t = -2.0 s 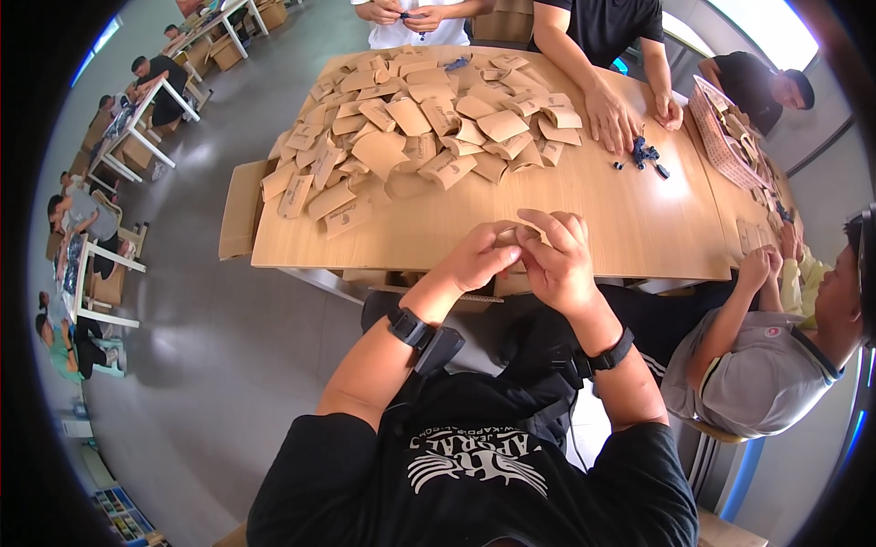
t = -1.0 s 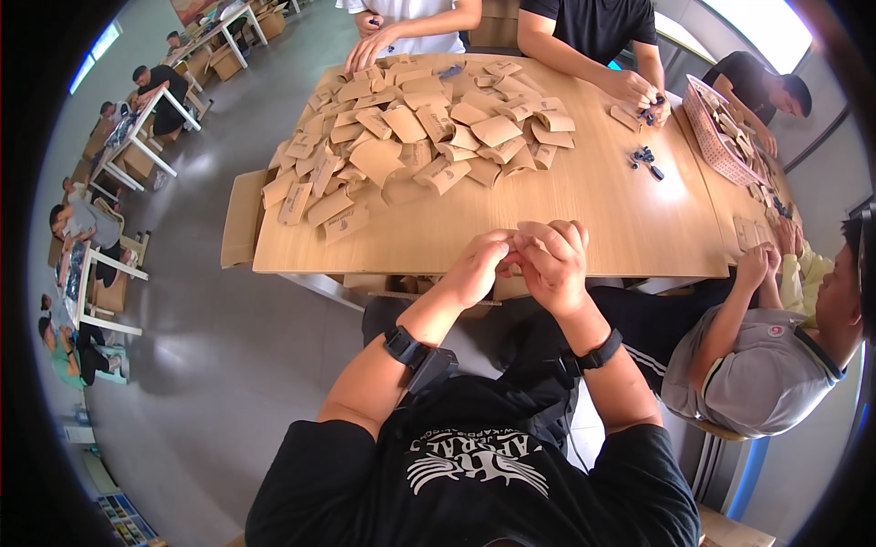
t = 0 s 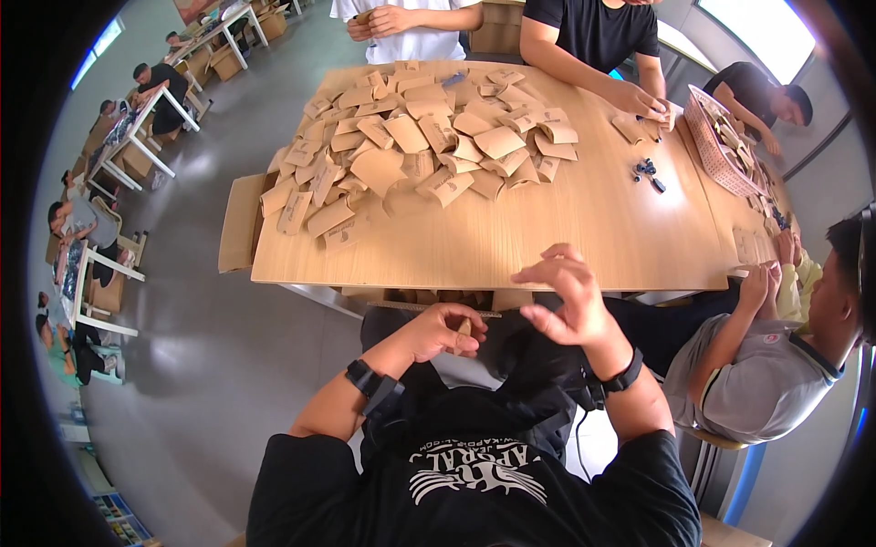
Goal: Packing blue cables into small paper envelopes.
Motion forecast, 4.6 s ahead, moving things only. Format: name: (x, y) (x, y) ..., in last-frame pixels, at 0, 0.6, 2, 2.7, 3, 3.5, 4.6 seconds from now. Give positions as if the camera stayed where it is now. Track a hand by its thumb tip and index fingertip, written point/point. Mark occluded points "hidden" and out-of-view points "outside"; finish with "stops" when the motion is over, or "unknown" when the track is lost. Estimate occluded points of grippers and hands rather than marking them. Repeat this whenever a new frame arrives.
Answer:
small brown paper envelope: (498, 141) (484, 115) (509, 238) (490, 227) (495, 238) (503, 285) (479, 294)
coiled blue cable: (647, 174) (647, 174) (647, 174) (617, 187) (595, 222) (540, 283) (531, 287)
left hand: (472, 346)/(479, 324) (448, 289)/(453, 286) (517, 249)/(523, 229) (506, 237)/(507, 228) (519, 236)/(515, 215) (521, 287)/(528, 259) (513, 296)/(518, 269)
right hand: (523, 311)/(529, 280) (503, 157)/(490, 130) (544, 235)/(543, 227) (619, 177)/(625, 173) (604, 199)/(607, 192) (545, 289)/(532, 245) (520, 304)/(533, 277)

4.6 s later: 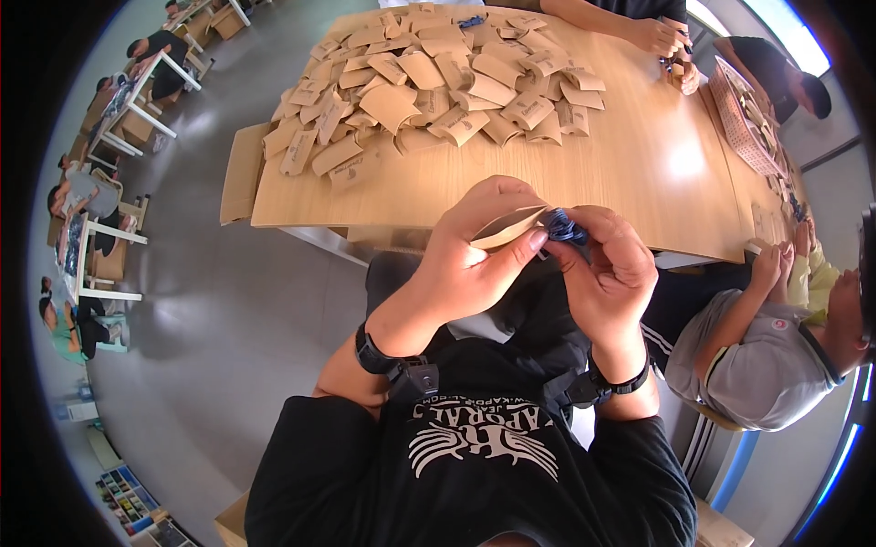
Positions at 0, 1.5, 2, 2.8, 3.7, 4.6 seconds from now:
small brown paper envelope: (508, 227) (549, 249) (539, 250) (538, 213) hidden hidden
coiled blue cable: (563, 227) (575, 293) (559, 273) (555, 197) hidden hidden
left hand: (541, 237)/(548, 207) (564, 264)/(559, 231) (563, 289)/(560, 246) (558, 238)/(551, 209) (477, 219)/(493, 200) (540, 274)/(543, 284)
right hand: (545, 248)/(562, 218) (559, 290)/(601, 299) (583, 283)/(564, 259) (562, 203)/(563, 185) (496, 225)/(503, 216) (550, 245)/(556, 240)

